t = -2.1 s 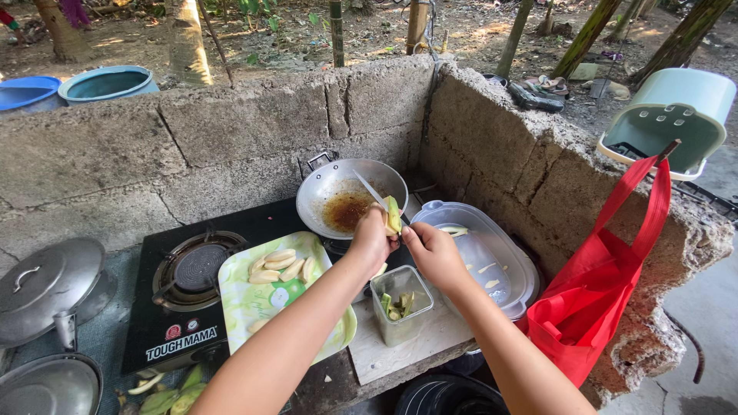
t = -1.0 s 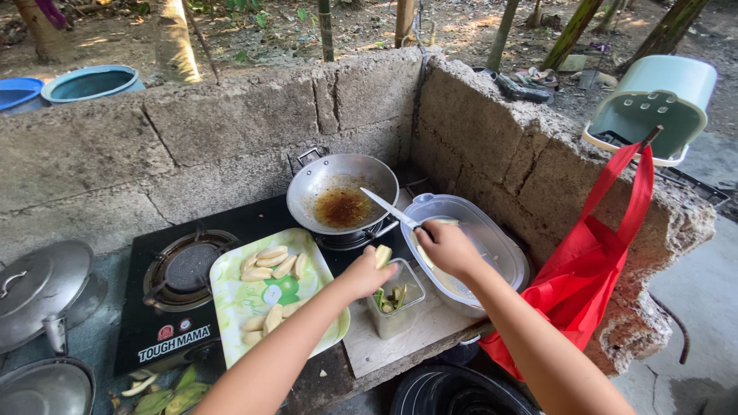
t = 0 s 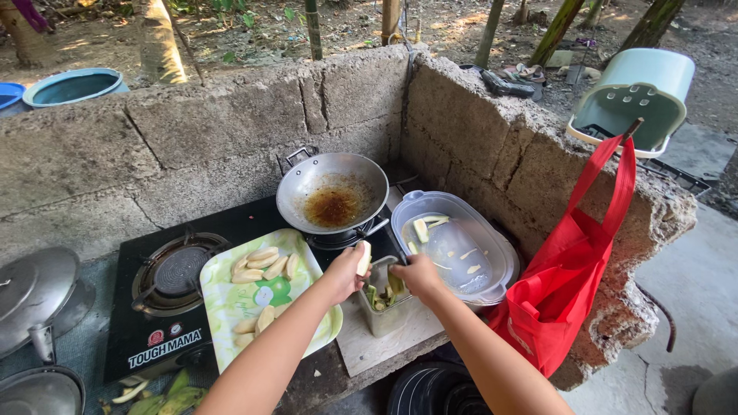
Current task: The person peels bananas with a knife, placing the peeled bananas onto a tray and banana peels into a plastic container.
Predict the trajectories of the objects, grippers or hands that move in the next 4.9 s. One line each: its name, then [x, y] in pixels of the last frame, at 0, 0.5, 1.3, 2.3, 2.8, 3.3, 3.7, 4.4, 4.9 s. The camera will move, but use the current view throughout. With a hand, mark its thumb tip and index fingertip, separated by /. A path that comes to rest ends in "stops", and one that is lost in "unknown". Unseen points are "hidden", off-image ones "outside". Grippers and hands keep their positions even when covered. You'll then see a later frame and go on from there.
kitchen knife with black handle: [398, 252] [379, 248] [369, 233] [377, 209] [372, 226] [367, 244] [369, 237] [371, 219] [363, 223]
small green banana: [363, 258] [347, 227] [356, 211] [374, 238] [352, 271] [362, 223] [364, 216] [373, 226] [365, 233]
left hand: [362, 243]/[367, 253] [342, 211]/[349, 217] [348, 198]/[349, 206] [361, 224]/[374, 230] [355, 255]/[360, 263] [357, 211]/[364, 224] [356, 204]/[367, 216] [362, 218]/[378, 219] [370, 227]/[369, 233]
right hand: [390, 268]/[397, 274] [392, 261]/[393, 267] [384, 246]/[393, 247] [394, 227]/[398, 230] [399, 269]/[395, 289] [380, 259]/[387, 263] [382, 250]/[388, 255] [386, 237]/[385, 214] [379, 242]/[369, 209]

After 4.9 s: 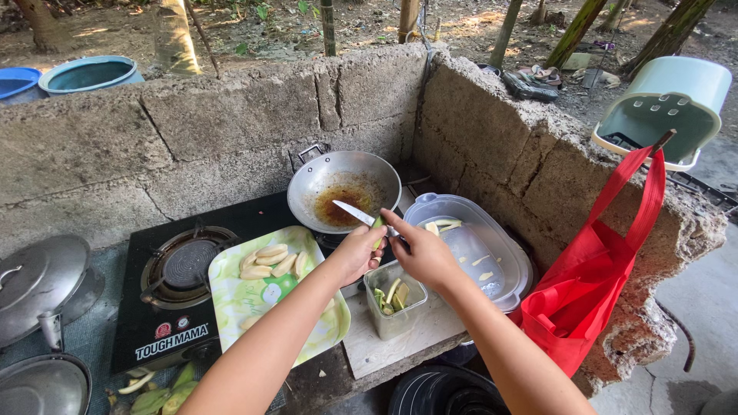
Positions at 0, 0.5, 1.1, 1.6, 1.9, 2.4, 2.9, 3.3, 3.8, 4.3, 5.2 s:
kitchen knife with black handle: [378, 225] [402, 239] [407, 237] [376, 243] [379, 240] [393, 226] [402, 280] [405, 286] [409, 283] [380, 247] [385, 215]
small green banana: [378, 234] [384, 258] [368, 251] [367, 228] [374, 224] [383, 235] [371, 246] [367, 253] [359, 247] [376, 224] [382, 217]
left hand: [383, 228]/[383, 235] [396, 266]/[384, 259] [364, 249]/[370, 252] [357, 220]/[369, 232] [365, 216]/[378, 229] [377, 222]/[383, 232] [363, 233]/[373, 250] [363, 242]/[371, 257] [356, 240]/[364, 248] [370, 214]/[378, 220] [376, 209]/[388, 209]
right hand: [393, 244]/[385, 211] [396, 253]/[402, 270] [399, 252]/[402, 262] [386, 256]/[388, 254] [389, 252]/[392, 247] [403, 241]/[405, 240] [411, 277]/[398, 269] [407, 283]/[398, 283] [417, 283]/[399, 268] [393, 262]/[387, 225] [394, 229]/[388, 206]

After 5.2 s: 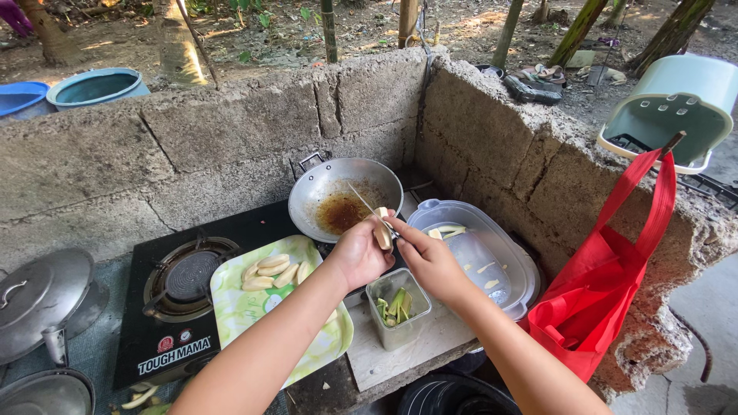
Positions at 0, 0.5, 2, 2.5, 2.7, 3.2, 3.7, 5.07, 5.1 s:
kitchen knife with black handle: [385, 225] [386, 232] [407, 280] [402, 255] [382, 227] [362, 210] [388, 202] [341, 177] [325, 179]
small green banana: [381, 228] [371, 240] [361, 248] [329, 251] [294, 266] [259, 272] [252, 284] stops
pale strip of banana peel: [373, 270] [373, 270] [373, 270] [373, 270] [373, 270] [373, 270] [373, 268] [396, 315] [396, 315]
left hand: [377, 217]/[389, 216] [370, 226]/[380, 232] [357, 240]/[369, 243] [341, 242]/[340, 242] [301, 263]/[294, 254] [289, 294]/[286, 282] [367, 283]/[363, 270] [352, 254]/[346, 241] [340, 253]/[333, 240]
right hand: [394, 239]/[387, 216] [404, 252]/[395, 221] [416, 282]/[402, 271] [407, 257]/[393, 241] [391, 231]/[375, 216] [366, 213]/[354, 207] [391, 208]/[379, 205] [346, 185]/[329, 186] [330, 185]/[313, 186]

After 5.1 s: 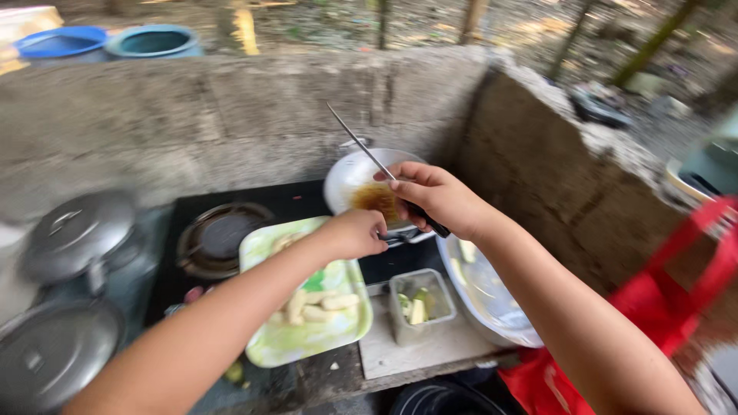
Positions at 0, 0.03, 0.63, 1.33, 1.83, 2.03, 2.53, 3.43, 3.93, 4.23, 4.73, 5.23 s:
kitchen knife with black handle: [390, 175] [374, 175] [156, 269] [186, 274] [282, 214] [366, 257] [410, 258] [408, 246] [454, 256] [428, 301] [420, 251] [423, 251]
small green banana: hidden hidden [180, 356] [189, 336] [236, 227] [310, 218] [401, 246] [410, 255] [387, 281] [371, 274] [407, 250] [415, 249]
left hand: [382, 250]/[378, 236] [371, 247]/[366, 233] [167, 358]/[173, 347] [176, 343]/[184, 330] [217, 237]/[222, 213] [288, 230]/[290, 205] [371, 249]/[382, 224] [402, 231]/[413, 245] [396, 262]/[394, 284] [374, 263]/[377, 271] [411, 273]/[410, 244] [416, 259]/[412, 241]
right hand: [393, 184]/[376, 182] [378, 182]/[361, 179] [157, 288]/[171, 292] [193, 292]/[202, 296] [291, 223]/[280, 214] [358, 237]/[348, 202] [416, 274]/[414, 228] [414, 262]/[416, 241] [454, 261]/[444, 261] [433, 300]/[423, 312] [426, 264]/[423, 236] [427, 264]/[425, 238]

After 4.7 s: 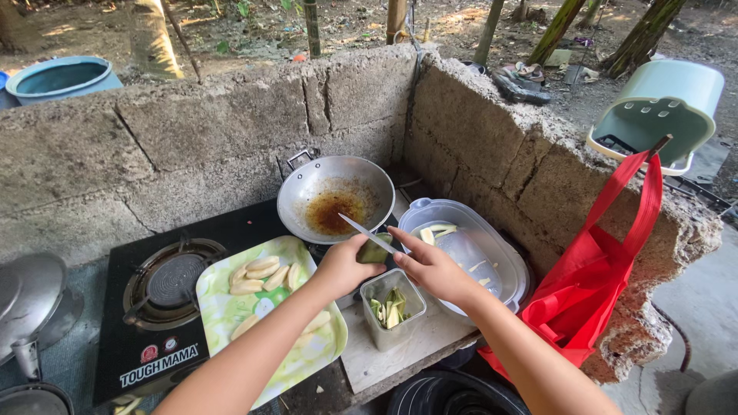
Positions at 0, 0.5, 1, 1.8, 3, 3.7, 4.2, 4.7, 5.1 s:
kitchen knife with black handle: [386, 247] [390, 246] [399, 246] [405, 287] [378, 246] [378, 236] [423, 215] [394, 233] [404, 266]
small green banana: [374, 248] [382, 246] [382, 249] [339, 234] [366, 227] [370, 239] [382, 270] [382, 249] [362, 249]
left hand: [382, 270]/[376, 242] [384, 256]/[377, 239] [385, 266]/[374, 244] [330, 218]/[341, 229] [356, 212]/[360, 221] [358, 224]/[366, 227] [392, 282]/[382, 276] [383, 274]/[368, 240] [362, 247]/[368, 251]
right hand: [395, 259]/[387, 231] [396, 258]/[389, 233] [405, 243]/[401, 250] [408, 283]/[396, 269] [390, 262]/[394, 263] [387, 250]/[393, 253] [430, 231]/[435, 234] [383, 259]/[395, 262] [398, 280]/[402, 283]

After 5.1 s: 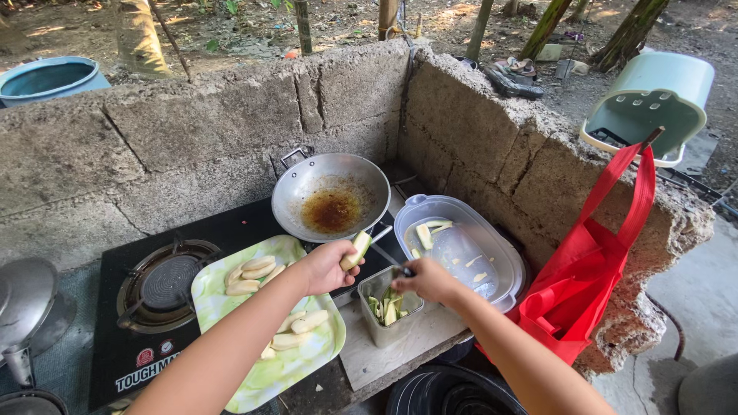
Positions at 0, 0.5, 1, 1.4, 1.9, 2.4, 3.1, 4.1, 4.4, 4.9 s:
kitchen knife with black handle: [399, 266] [383, 245] [373, 237] [377, 231] [374, 228] [379, 215] [383, 210] [416, 206] [412, 191] [407, 196]
small green banana: [356, 250] [359, 234] [371, 219] [371, 214] [369, 216] [374, 222] [373, 212] [360, 207] [384, 210] [376, 217]
left hand: [356, 248]/[362, 251] [355, 219]/[365, 231] [359, 206]/[373, 217] [357, 202]/[374, 211] [356, 203]/[370, 210] [363, 212]/[373, 216] [363, 206]/[378, 213] [368, 206]/[371, 215] [394, 222]/[384, 218] [366, 211]/[380, 216]
right hand: [393, 280]/[398, 283] [396, 257]/[396, 257] [385, 252]/[392, 253] [387, 246]/[393, 245] [384, 240]/[389, 243] [384, 235]/[390, 239] [396, 230]/[398, 230] [425, 227]/[423, 225] [409, 209]/[412, 220] [398, 214]/[402, 224]

